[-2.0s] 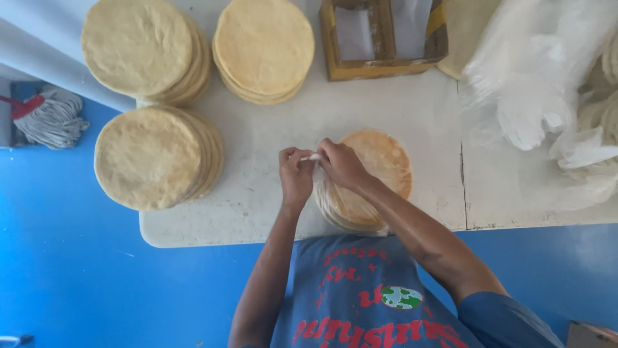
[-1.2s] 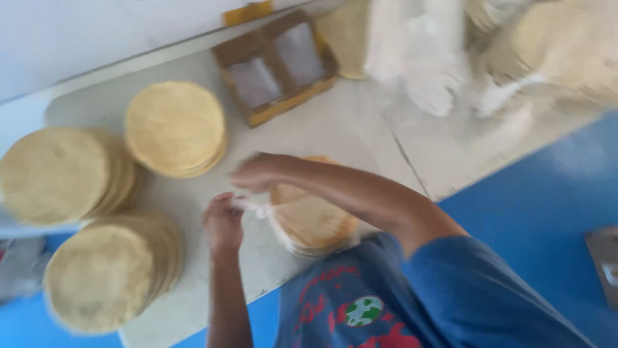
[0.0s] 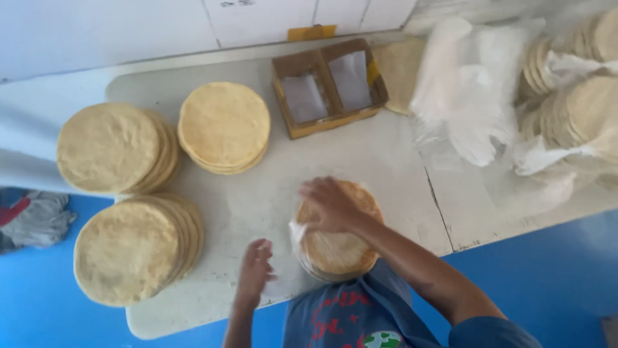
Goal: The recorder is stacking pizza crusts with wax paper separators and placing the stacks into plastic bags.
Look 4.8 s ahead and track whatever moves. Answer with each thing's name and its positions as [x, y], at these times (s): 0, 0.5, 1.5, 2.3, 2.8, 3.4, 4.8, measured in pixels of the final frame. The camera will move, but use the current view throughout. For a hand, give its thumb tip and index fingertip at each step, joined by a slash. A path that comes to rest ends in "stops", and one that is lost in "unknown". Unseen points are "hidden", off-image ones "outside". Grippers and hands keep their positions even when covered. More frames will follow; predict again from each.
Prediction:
bagged stack of pizza crusts: [338, 230] [388, 235] outside hidden hidden hidden hidden
stack of pizza crusts: [138, 249] [138, 249] [138, 249] [138, 249] [137, 244] [172, 238] [191, 241]
pizza crust: [127, 253] [127, 253] [127, 253] [127, 253] [138, 251] [174, 243] [321, 218]
left hand: [267, 248]/[268, 247] [357, 217]/[346, 219] outside [334, 179]/[323, 173] [65, 248]/[87, 255] [153, 257]/[121, 267] [239, 217]/[207, 208]
right hand: [305, 229]/[304, 197] [427, 222]/[415, 219] outside [497, 122]/[505, 111] [241, 225]/[241, 206] [243, 167]/[239, 150] [325, 217]/[315, 198]

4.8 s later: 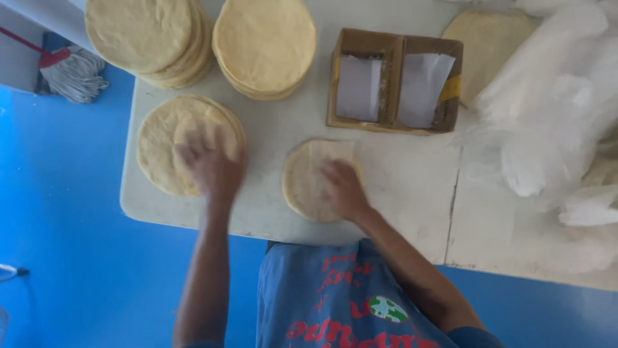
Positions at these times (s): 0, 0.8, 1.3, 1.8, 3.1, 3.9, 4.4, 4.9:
pizza crust: [188, 146] [248, 128] [333, 167] [333, 167] [338, 201] [343, 199] hidden hidden
pizza crust: hidden [189, 141] [189, 141] [201, 151] [339, 207] [347, 204] [334, 199] [318, 185]
wax paper sheet: [331, 166] [336, 163] [335, 121] [335, 121] hidden hidden hidden hidden
wax paper sheet: hidden hidden [360, 53] [367, 52] [345, 160] hidden hidden hidden
left hand: [246, 149]/[219, 127] [257, 169]/[256, 159] [299, 182]/[294, 154] [197, 145]/[152, 112] [324, 183]/[313, 173] [324, 160]/[323, 158] [309, 169]/[305, 173] [293, 184]/[277, 170]
right hand: [328, 185]/[328, 163] [337, 182]/[344, 162] [346, 72]/[348, 65] [360, 59]/[364, 61] [364, 211]/[370, 205] [380, 206]/[379, 193] [366, 194]/[370, 187] [345, 186]/[366, 177]

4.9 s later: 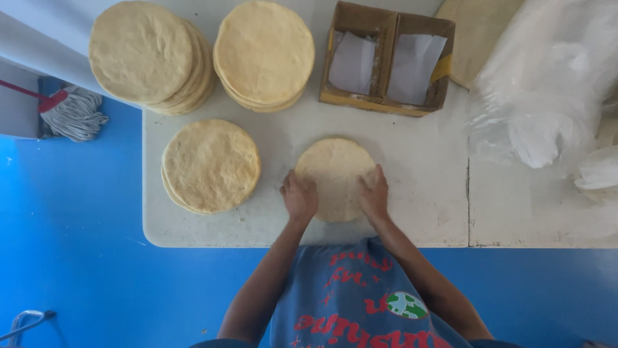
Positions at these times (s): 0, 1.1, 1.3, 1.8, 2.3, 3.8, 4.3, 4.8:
pizza crust: [335, 179] [328, 163] [328, 163] [328, 163] hidden hidden hidden hidden
pizza crust: [210, 164] [219, 171] [219, 160] [338, 165] [334, 164] hidden hidden hidden
pizza crust: hidden hidden hidden [207, 165] [207, 165] [328, 171] stops
pizza crust: hidden hidden hidden hidden hidden [208, 161] [208, 161] [217, 171]
wax paper sheet: hidden [355, 45] [347, 81] hidden hidden hidden hidden hidden
left hand: [310, 181]/[292, 170] [193, 158]/[165, 147] [190, 145]/[182, 142] [341, 211]/[334, 181] [306, 166]/[286, 144] [313, 171]/[289, 150] [256, 144]/[231, 124] [197, 151]/[169, 140]
right hand: [361, 176]/[380, 164] [351, 61]/[348, 58] [340, 107]/[339, 99] [382, 157]/[382, 151] [353, 86]/[354, 80] [365, 160]/[376, 148] [342, 72]/[347, 64] [366, 48]/[367, 45]

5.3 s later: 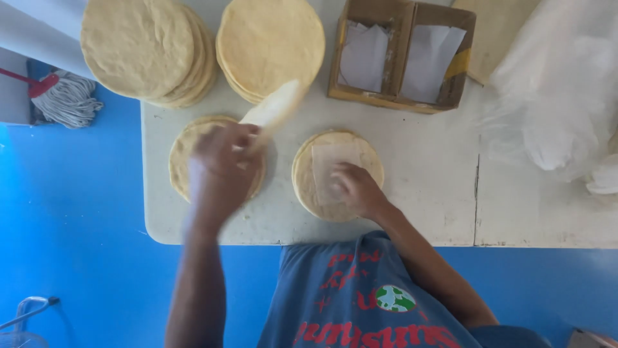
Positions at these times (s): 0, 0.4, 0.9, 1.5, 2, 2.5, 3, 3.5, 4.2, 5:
pizza crust: [265, 118] [333, 174] [336, 178] [336, 178] [336, 178] [336, 178] [336, 178] [336, 178] hidden hidden
pizza crust: [215, 162] [215, 162] [215, 162] [213, 155] [213, 159] [226, 161] [238, 175] [268, 152] [332, 179] [332, 174]
wax paper sheet: hidden hidden hidden [362, 37] [361, 32] [363, 80] [349, 98] [328, 177] hidden hidden
left hand: [261, 151]/[257, 138] [319, 190]/[296, 166] [283, 168]/[266, 150] [211, 150]/[168, 128] [203, 148]/[166, 135] [209, 149]/[196, 144] [217, 172]/[206, 172] [270, 179]/[256, 175] [301, 176]/[278, 158] [211, 163]/[173, 143]
right hand: [341, 184]/[340, 171] [381, 169]/[389, 157] [365, 100]/[369, 90] [361, 49]/[360, 50] [353, 49]/[353, 47] [355, 122]/[352, 119] [356, 116]/[360, 108] [329, 204]/[331, 188] [371, 147]/[378, 136] [352, 72]/[351, 72]

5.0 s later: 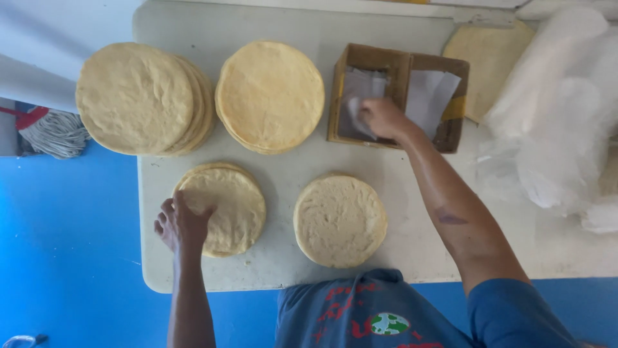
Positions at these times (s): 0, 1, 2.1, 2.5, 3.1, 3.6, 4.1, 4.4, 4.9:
pizza crust: [219, 212] [235, 217] [350, 226] [350, 226] [350, 226] [350, 226] [350, 226] [350, 226] hidden
pizza crust: hidden hidden [220, 207] [222, 207] [220, 200] [221, 204] [230, 214] [242, 188] [351, 225]
wax paper sheet: [360, 114] [340, 224] hidden hidden hidden hidden hidden hidden hidden
wax paper sheet: hidden hidden hidden hidden [362, 138] [368, 100] [398, 94] [349, 219] hidden
left hand: [217, 211]/[178, 192] [220, 216]/[213, 211] [206, 206]/[172, 194] [208, 204]/[170, 196] [211, 209]/[174, 194] [207, 209]/[169, 200] [203, 211]/[196, 208] [237, 224]/[221, 224] [339, 254]/[327, 223]
right hand: [362, 116]/[360, 115] [338, 246]/[341, 232] [351, 140]/[352, 134] [347, 152]/[350, 150] [368, 160]/[367, 159] [375, 96]/[381, 101] [403, 100]/[412, 97] [346, 230]/[346, 214] [391, 184]/[398, 175]

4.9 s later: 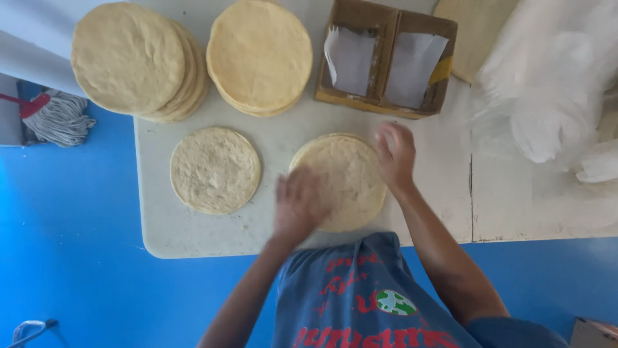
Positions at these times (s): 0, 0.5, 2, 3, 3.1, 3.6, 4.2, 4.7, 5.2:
pizza crust: [215, 170] [202, 146] [334, 180] [334, 180] [334, 180] [334, 180] [334, 180] [334, 180] hidden
pizza crust: hidden hidden [223, 174] [330, 176] [324, 184] [325, 182] [346, 189] [274, 140] [323, 173]
wax paper sheet: hidden hidden [343, 75] hidden hidden hidden hidden [332, 182] hidden
left hand: [328, 207]/[315, 176] [190, 159]/[157, 150] [202, 169]/[195, 171] [298, 166]/[279, 157] [319, 178]/[294, 149] [296, 179]/[274, 160] [327, 196]/[322, 182] [269, 197]/[270, 178] [279, 182]/[261, 167]
right hand: [376, 135]/[382, 126] [360, 40]/[361, 33] [351, 91]/[356, 90] [367, 144]/[365, 136] [356, 151]/[356, 138] [377, 160]/[372, 151] [380, 173]/[380, 156] [338, 200]/[338, 176] [365, 147]/[370, 135]

